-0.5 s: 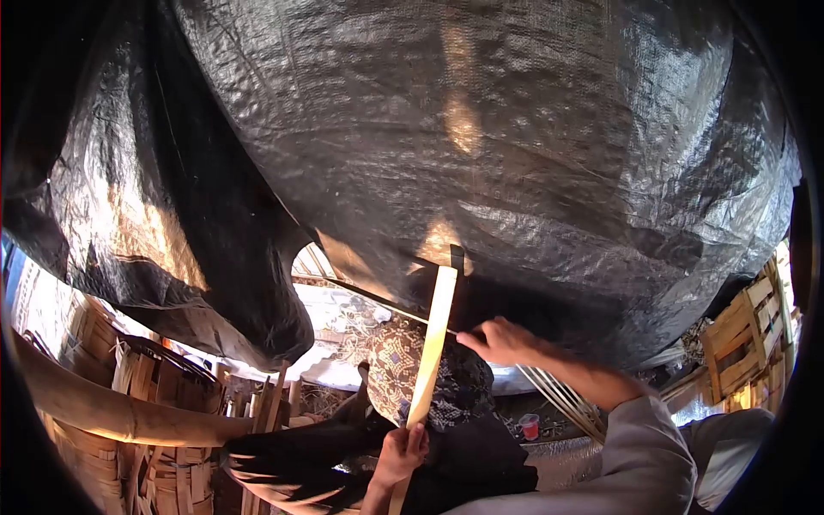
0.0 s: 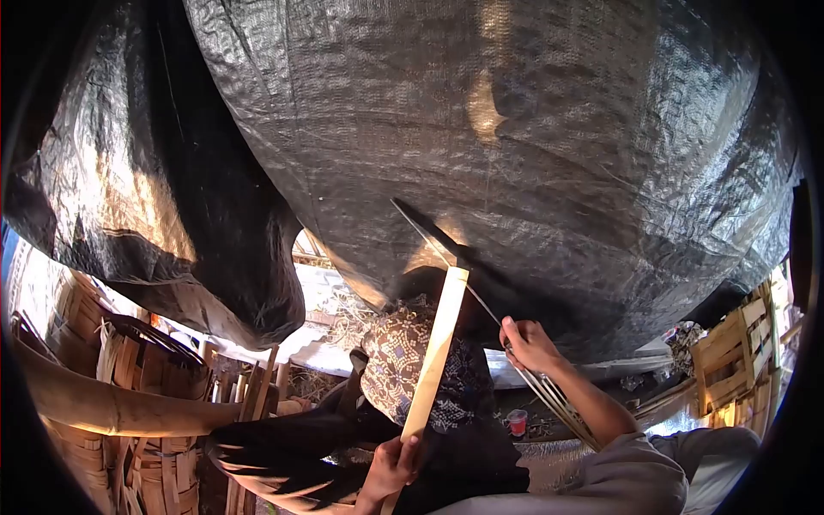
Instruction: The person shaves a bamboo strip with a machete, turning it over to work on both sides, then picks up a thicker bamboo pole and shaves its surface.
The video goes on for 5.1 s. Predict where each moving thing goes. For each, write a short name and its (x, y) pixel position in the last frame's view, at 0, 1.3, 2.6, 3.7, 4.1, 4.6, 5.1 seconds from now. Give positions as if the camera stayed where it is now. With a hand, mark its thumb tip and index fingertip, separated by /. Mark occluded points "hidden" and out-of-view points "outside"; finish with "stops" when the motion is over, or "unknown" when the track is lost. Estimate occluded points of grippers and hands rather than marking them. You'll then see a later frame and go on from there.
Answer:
long pale bamboo strip: (424, 393) (369, 493) (396, 283) (196, 403) (317, 419) (362, 406) (387, 392)
dark-bladed machete: (463, 282) (463, 300) (475, 355) (418, 377) (363, 400) (353, 454) (377, 395)
left hand: (415, 437)/(423, 456) (462, 432)/(438, 442) (489, 437)/(499, 420) (231, 477)/(245, 478) outside outside (395, 501)/(391, 498)
right hand: (503, 318)/(511, 351) (482, 393)/(498, 371) (516, 440)/(515, 431) (461, 443)/(471, 442) (442, 460)/(452, 444) (419, 457)/(437, 431) (437, 418)/(455, 400)

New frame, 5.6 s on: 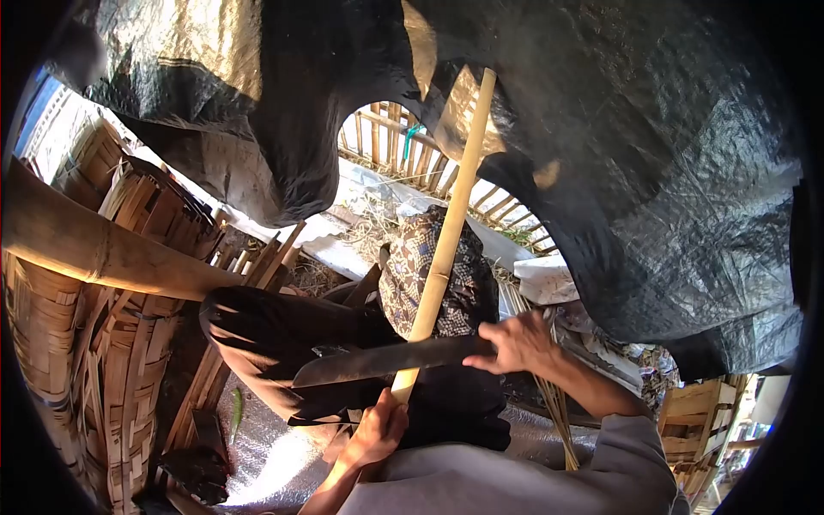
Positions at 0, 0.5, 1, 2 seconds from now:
dark-bladed machete: (406, 357) (398, 331) (397, 324) (408, 330)
left hand: (406, 414)/(392, 393) (406, 416)/(398, 410) (406, 419)/(390, 400) (401, 416)/(403, 418)

